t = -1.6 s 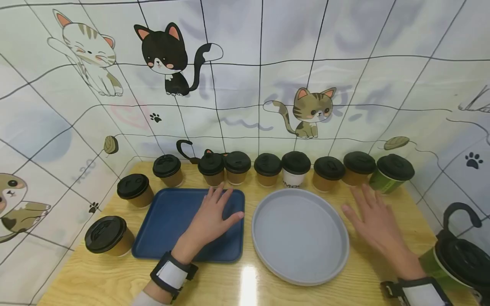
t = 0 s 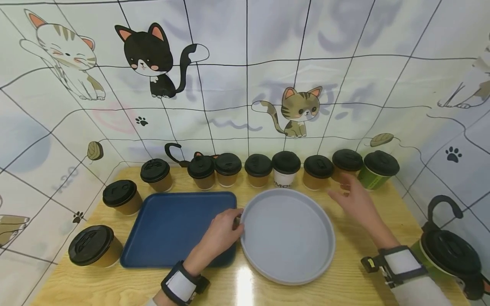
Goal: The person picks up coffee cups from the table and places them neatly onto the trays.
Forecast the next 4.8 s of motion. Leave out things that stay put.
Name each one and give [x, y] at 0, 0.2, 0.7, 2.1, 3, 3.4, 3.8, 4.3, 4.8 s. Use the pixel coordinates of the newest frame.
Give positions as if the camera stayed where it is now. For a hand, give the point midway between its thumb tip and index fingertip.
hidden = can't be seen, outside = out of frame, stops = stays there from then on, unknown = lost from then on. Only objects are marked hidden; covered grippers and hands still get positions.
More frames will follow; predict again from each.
brown coffee cup with black lid: [317, 173] [317, 173] [318, 171] [328, 186] [311, 200] [309, 203] [310, 203] [310, 203] [306, 200]
left hand: [246, 217] [246, 218] [246, 218] [246, 218] [246, 218] [246, 218] [246, 218] [251, 207] [251, 209]
right hand: [338, 182] [333, 174] [320, 172] [327, 185] [316, 202] [314, 204] [317, 205] [353, 184] [364, 180]

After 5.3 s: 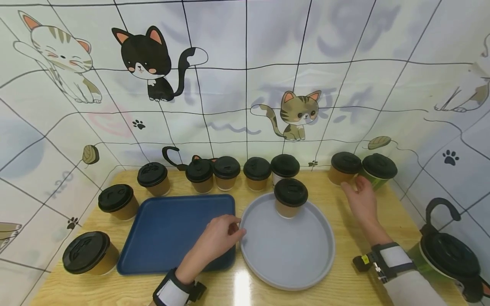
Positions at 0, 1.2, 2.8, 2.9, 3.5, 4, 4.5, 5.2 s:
brown coffee cup with black lid: [345, 168] [345, 168] [347, 179] [344, 182] [335, 194] [325, 205] [319, 210] [316, 216]
right hand: [357, 179] [347, 171] [341, 179] [339, 182] [332, 196] [325, 207] [322, 211] [320, 217]

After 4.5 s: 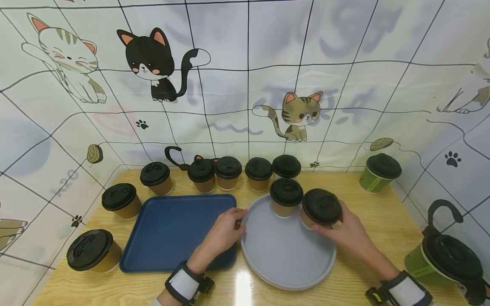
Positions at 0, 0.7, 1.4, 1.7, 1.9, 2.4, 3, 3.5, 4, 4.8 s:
brown coffee cup with black lid: [286, 197] [286, 197] [286, 197] [283, 198] [278, 198] [266, 203] [260, 210] stops
brown coffee cup with black lid: [320, 211] [317, 216] [318, 216] [317, 214] [313, 210] [299, 201] [290, 199] stops
right hand: [323, 212] [321, 218] [344, 200] [359, 189] [364, 187] [368, 184] [393, 181] [390, 175] [386, 173] [386, 173]

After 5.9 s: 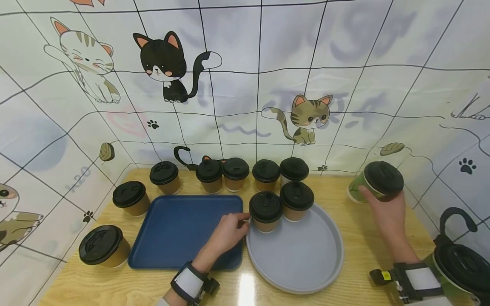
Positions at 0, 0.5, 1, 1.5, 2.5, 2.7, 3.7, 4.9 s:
brown coffee cup with black lid: [266, 212] [266, 212] [266, 212] [266, 212] [266, 212] [266, 212] [264, 215] [262, 227]
brown coffee cup with black lid: [296, 201] [296, 201] [296, 201] [296, 201] [296, 201] [296, 201] [292, 200] [280, 202]
green coffee cup with black lid: [377, 183] [363, 190] [348, 202] [335, 215] [329, 219] [329, 220] [325, 215] [314, 205]
right hand: [378, 180] [360, 189] [347, 203] [337, 216] [331, 221] [331, 220] [401, 203] unknown

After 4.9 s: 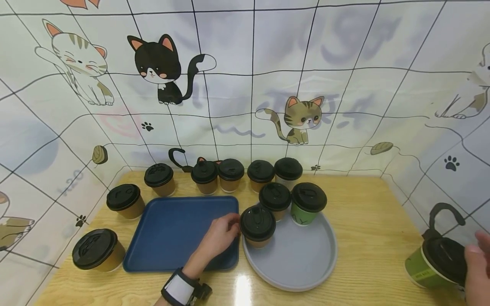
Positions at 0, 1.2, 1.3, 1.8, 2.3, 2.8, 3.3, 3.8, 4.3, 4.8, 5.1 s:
green coffee cup with black lid: [439, 263] [407, 232] [401, 227] [400, 225] [397, 223] [376, 218] [345, 225] [331, 231] stops

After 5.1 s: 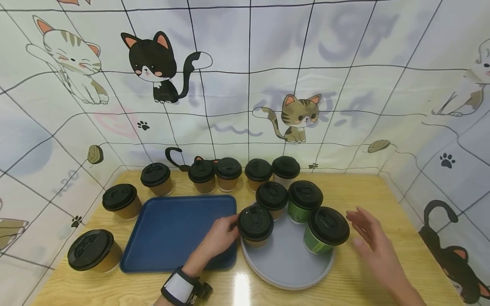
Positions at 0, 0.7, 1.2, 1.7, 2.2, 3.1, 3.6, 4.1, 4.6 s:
brown coffee cup with black lid: [256, 226] [285, 258] [314, 256] stops
brown coffee cup with black lid: [272, 201] [257, 228] [271, 251] [274, 255] stops
green coffee cup with black lid: [304, 201] [269, 199] [255, 216] [255, 220] stops
green coffee cup with black lid: [326, 230] [302, 199] [277, 196] stops
white coffee cup with black lid: [286, 173] [286, 173] [286, 173] [286, 173] [286, 171] [304, 171] [320, 178] [322, 192] [316, 203]
right hand: [356, 222] [374, 208] [347, 191] [308, 174] [295, 170] [310, 170] [325, 177] [328, 191] [322, 202]

